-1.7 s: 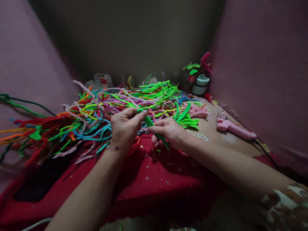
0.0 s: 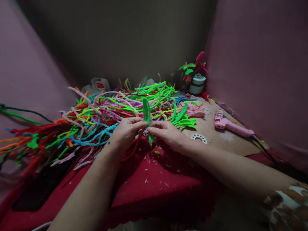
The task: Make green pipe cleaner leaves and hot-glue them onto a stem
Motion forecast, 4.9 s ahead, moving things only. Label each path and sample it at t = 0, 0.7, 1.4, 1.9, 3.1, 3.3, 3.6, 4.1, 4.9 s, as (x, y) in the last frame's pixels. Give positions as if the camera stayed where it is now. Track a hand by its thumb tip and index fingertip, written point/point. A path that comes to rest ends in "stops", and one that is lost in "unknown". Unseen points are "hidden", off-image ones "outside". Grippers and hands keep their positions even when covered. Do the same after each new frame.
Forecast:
green pipe cleaner leaf: (147, 117) (156, 124) (157, 122) (158, 121) (156, 122) (157, 122) (157, 123) (157, 124) (159, 123)
left hand: (150, 125)/(146, 129) (159, 131)/(154, 138) (157, 128)/(152, 136) (156, 128)/(151, 137) (157, 125)/(155, 132) (159, 128)/(153, 135) (158, 130)/(157, 129) (158, 129)/(154, 133) (156, 128)/(159, 129)
right hand: (147, 129)/(147, 131) (156, 114)/(161, 123) (159, 109)/(161, 119) (162, 107)/(158, 115) (158, 110)/(160, 118) (160, 109)/(158, 116) (158, 112)/(159, 116) (157, 116)/(155, 117) (160, 110)/(159, 115)

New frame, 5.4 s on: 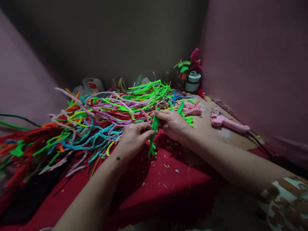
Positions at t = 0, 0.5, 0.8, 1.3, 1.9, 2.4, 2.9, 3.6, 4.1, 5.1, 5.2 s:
green pipe cleaner leaf: (154, 126) (143, 118) (143, 120) (143, 122) (140, 125) (139, 124) (139, 125) (138, 128) (132, 110) (170, 112) (170, 112)
left hand: (156, 131)/(155, 136) (146, 121)/(146, 120) (150, 123)/(148, 126) (148, 121)/(143, 127) (134, 113)/(133, 120) (126, 110)/(125, 109) (131, 113)/(127, 118) (127, 111)/(126, 117) (144, 117)/(144, 117) (146, 97)/(145, 97) (131, 98)/(130, 99)
right hand: (154, 111)/(154, 117) (143, 132)/(147, 139) (144, 130)/(146, 140) (143, 133)/(148, 142) (142, 136)/(143, 144) (143, 136)/(144, 144) (143, 138)/(143, 146) (142, 140)/(142, 149) (140, 139)/(142, 144) (137, 160)/(149, 163) (139, 160)/(151, 164)

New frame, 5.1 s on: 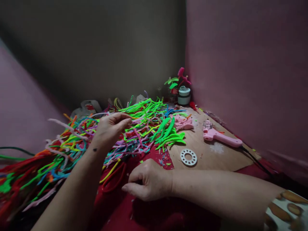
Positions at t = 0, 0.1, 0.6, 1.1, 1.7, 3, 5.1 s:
pile of multicolored pipe cleaners: (99, 135) (99, 135) (99, 135) (99, 135) (99, 135) (92, 143) (93, 138)
left hand: (132, 121)/(133, 120) (118, 123)/(119, 122) (104, 158)/(106, 157) unknown
right hand: (123, 191)/(137, 192) (124, 191)/(138, 194) (126, 190)/(139, 195) (127, 187)/(136, 194) (127, 187)/(138, 194) (118, 163)/(121, 160) (127, 129)/(126, 128)

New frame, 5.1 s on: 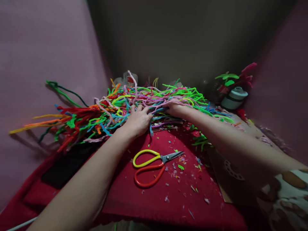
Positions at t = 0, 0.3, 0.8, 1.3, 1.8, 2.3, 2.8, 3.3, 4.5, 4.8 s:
thin stem with white stamens: hidden hidden hidden hidden hidden (175, 120) (187, 124) (189, 124) (186, 117) (191, 121)
left hand: (152, 120)/(152, 119) (147, 118)/(150, 113) (155, 120)/(156, 121) (154, 128)/(156, 130) (161, 127)/(163, 128) (173, 125)/(173, 126) (188, 133)/(187, 124) (189, 131)/(187, 126) (190, 126)/(189, 124) (195, 131)/(193, 132)
right hand: (163, 111)/(161, 109) (166, 119)/(158, 115) (165, 128)/(164, 130) (167, 127)/(166, 128) (170, 132)/(166, 129) (180, 127)/(176, 118) (191, 123)/(192, 128) (191, 125)/(191, 131) (230, 125)/(223, 126) (227, 133)/(225, 135)

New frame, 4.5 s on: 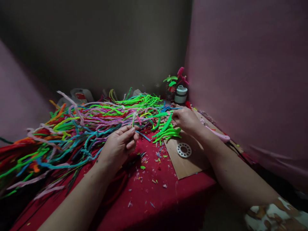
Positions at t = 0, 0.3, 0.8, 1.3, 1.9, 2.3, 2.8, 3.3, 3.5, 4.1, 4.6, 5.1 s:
lime green pipe cleaner leaf: (170, 131) (170, 131) (167, 124) (159, 126) (148, 132) (150, 132) (149, 125) (148, 125) (148, 125) (118, 114) (113, 115) (112, 119)
thin stem with white stamens: (133, 123) (138, 126) (139, 126) (138, 126) (146, 130) (146, 131) (140, 129) (139, 129) (139, 128) (118, 125) (113, 123) (116, 125)
pink hot glue gun: (216, 133) (216, 133) (216, 133) (216, 133) (216, 133) (216, 133) (206, 130) (206, 129) (208, 126) (186, 105) (165, 117) (164, 124)
left hand: (138, 130)/(139, 129) (143, 133)/(144, 134) (142, 133)/(143, 134) (142, 132)/(143, 132) (151, 139)/(149, 145) (151, 139)/(148, 146) (149, 137)/(146, 139) (148, 136)/(143, 140) (148, 136)/(143, 140) (131, 127)/(125, 126) (127, 127)/(121, 126) (130, 128)/(126, 129)
right hand: (175, 118)/(173, 121) (176, 126)/(176, 127) (174, 122)/(172, 122) (168, 120)/(168, 119) (155, 131)/(157, 128) (157, 131)/(158, 126) (209, 130)/(204, 121) (209, 133)/(206, 121) (209, 131)/(208, 125) (184, 115)/(173, 113) (159, 127)/(155, 130) (158, 134)/(158, 142)

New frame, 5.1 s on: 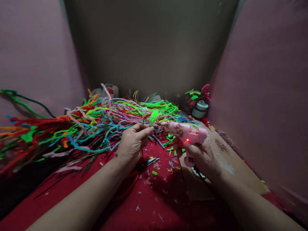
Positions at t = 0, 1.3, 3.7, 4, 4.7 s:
lime green pipe cleaner leaf: (154, 117) (144, 122) hidden hidden hidden
pink hot glue gun: (188, 134) (184, 138) (197, 136) stops
right hand: (183, 142)/(180, 150) (178, 146)/(172, 136) (189, 134)/(185, 137) stops

